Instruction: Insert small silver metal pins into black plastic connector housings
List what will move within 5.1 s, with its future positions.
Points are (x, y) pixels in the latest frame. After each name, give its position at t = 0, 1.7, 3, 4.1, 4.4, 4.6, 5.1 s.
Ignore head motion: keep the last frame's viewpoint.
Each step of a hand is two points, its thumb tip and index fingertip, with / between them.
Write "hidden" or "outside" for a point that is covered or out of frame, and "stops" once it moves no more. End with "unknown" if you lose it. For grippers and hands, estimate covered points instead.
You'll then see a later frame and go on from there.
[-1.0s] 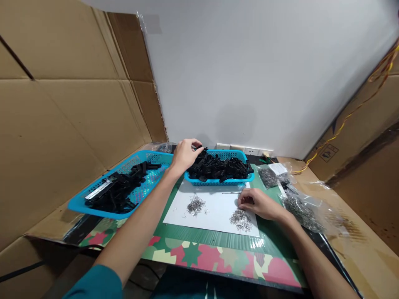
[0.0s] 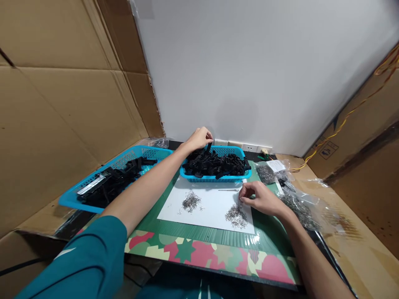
black plastic connector housing: hidden (149, 162) (215, 208) (209, 206) (208, 209) (209, 206) (213, 210)
left hand: (214, 140)/(213, 139) (155, 166)/(150, 165) (224, 210)/(223, 214) (219, 205)/(216, 212) (213, 204)/(216, 210) (210, 205)/(218, 203) (218, 217)/(222, 203)
right hand: (243, 199)/(243, 201) (238, 196)/(237, 200) (223, 212)/(224, 211) (218, 210)/(218, 210) (219, 208)/(218, 211) (221, 205)/(220, 209) (225, 202)/(228, 206)

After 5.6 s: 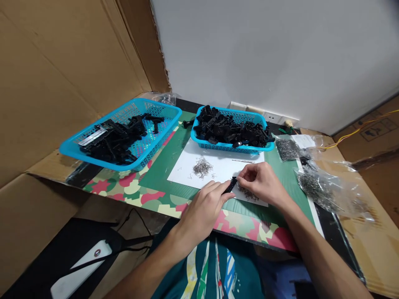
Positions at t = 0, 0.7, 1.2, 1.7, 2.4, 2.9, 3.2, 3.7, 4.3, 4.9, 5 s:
black plastic connector housing: (230, 186) (228, 186) (228, 185) (228, 186) (229, 184) (230, 184) (227, 182) (198, 165) (201, 165) stops
thin metal pick tool: (241, 160) (241, 160) (241, 160) (233, 167) hidden hidden hidden hidden hidden hidden hidden
left hand: (233, 193)/(238, 185) (232, 192)/(238, 189) (231, 190)/(234, 182) (230, 191)/(232, 185) (230, 190)/(232, 183) (230, 191)/(233, 187) (226, 187)/(230, 178) (198, 169)/(200, 172) (202, 173)/(207, 175) (205, 173)/(213, 176) (204, 173)/(212, 176)
right hand: (239, 181)/(240, 184) (237, 179)/(238, 185) (249, 162)/(245, 162) (249, 166)/(241, 168) (236, 171)/(238, 174) (236, 173)/(238, 175) (238, 168)/(236, 169) (227, 170)/(221, 169) (214, 175)/(216, 177) (217, 173)/(217, 178) (217, 174)/(216, 179)

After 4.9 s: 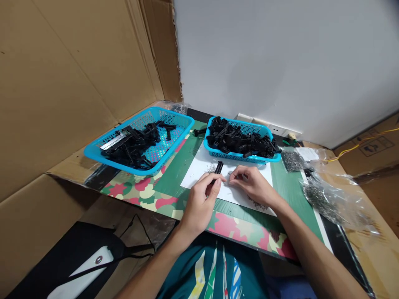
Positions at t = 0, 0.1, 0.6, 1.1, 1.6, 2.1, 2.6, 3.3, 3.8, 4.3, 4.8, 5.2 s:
black plastic connector housing: (217, 172) (217, 171) (222, 174) (218, 175) (219, 175) (223, 174) (226, 176) (227, 177) (227, 177) (226, 176) (229, 179) (229, 181)
left hand: (221, 179)/(227, 182) (220, 178)/(227, 182) (227, 183)/(229, 186) (222, 179)/(222, 188) (221, 179)/(225, 187) (222, 186)/(217, 161) (225, 188)/(229, 165) (226, 188)/(228, 167) (226, 188)/(229, 168) (225, 188)/(228, 168) (219, 182)/(229, 177) (228, 189)/(225, 173)
right hand: (230, 180)/(230, 184) (230, 181)/(229, 185) (227, 183)/(229, 185) (233, 185)/(226, 187) (233, 187)/(227, 186) (230, 187)/(228, 188) (234, 187)/(229, 188) (233, 186)/(228, 190) (234, 187)/(228, 190) (233, 187)/(226, 188) (237, 185)/(226, 182) (243, 180)/(232, 185)

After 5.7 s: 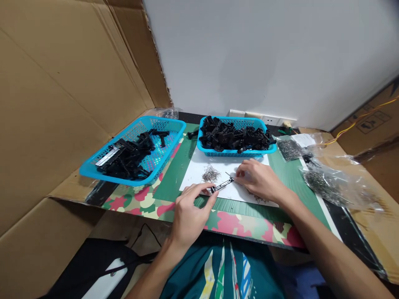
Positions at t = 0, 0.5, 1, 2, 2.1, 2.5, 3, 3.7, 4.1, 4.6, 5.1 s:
black plastic connector housing: (221, 185) (224, 192) (219, 196) (202, 173) (206, 152) (227, 112) (230, 121) (228, 119) hidden hidden hidden
thin metal pick tool: (229, 174) (236, 167) (227, 172) (227, 167) (227, 168) (228, 176) stops
left hand: (214, 192)/(215, 187) (220, 197)/(222, 193) (223, 198)/(223, 194) (199, 163)/(200, 158) (202, 139)/(201, 136) (233, 101)/(225, 103) (231, 123)/(232, 120) (235, 127)/(233, 126) (227, 111)/(228, 114) (162, 135)/(155, 137) unknown
right hand: (235, 178)/(239, 179) (238, 171)/(234, 168) (219, 184)/(223, 185) (233, 171)/(229, 170) (233, 171)/(230, 171) (238, 171)/(238, 173) (232, 187)/(233, 187) (232, 189)/(231, 192) (232, 187)/(235, 193) (232, 185)/(233, 190) (236, 181)/(236, 187)

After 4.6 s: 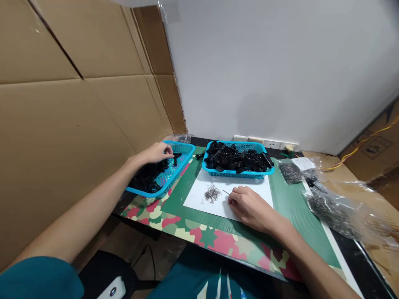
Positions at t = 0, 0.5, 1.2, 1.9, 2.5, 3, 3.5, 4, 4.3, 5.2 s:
black plastic connector housing: hidden hidden (211, 186) (223, 196) (222, 200) (224, 207) (225, 209) (225, 197) (225, 199) (224, 201)
thin metal pick tool: (227, 193) (229, 192) (228, 195) (229, 197) (233, 199) (229, 195) (229, 194) (228, 194) (228, 194) (224, 192)
right hand: (233, 203)/(233, 209) (236, 200)/(236, 205) (234, 189)/(237, 193) (229, 195)/(232, 201) (236, 194)/(235, 196) (235, 201)/(237, 206) (234, 204)/(236, 208) (231, 207)/(231, 213) (231, 210)/(230, 216) (226, 210)/(222, 209)

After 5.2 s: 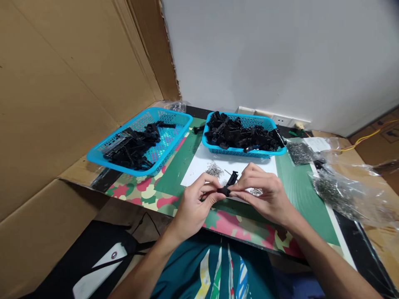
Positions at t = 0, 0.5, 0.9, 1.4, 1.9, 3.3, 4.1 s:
black plastic connector housing: (228, 184) (228, 187) (224, 187) (226, 189) (226, 190) (222, 199) (224, 184)
thin metal pick tool: (229, 174) (229, 174) (231, 171) (230, 174) (233, 174) (231, 177) (243, 167)
left hand: (225, 192)/(219, 190) (226, 192)/(217, 191) (222, 190)/(224, 184) (218, 194)/(224, 192) (217, 197)/(222, 197) (224, 199)/(224, 202) (218, 193)/(218, 190)
right hand: (231, 195)/(227, 194) (231, 193)/(228, 193) (230, 186)/(226, 190) (238, 178)/(241, 180) (247, 173)/(245, 178) (225, 191)/(228, 193) (246, 175)/(238, 174)

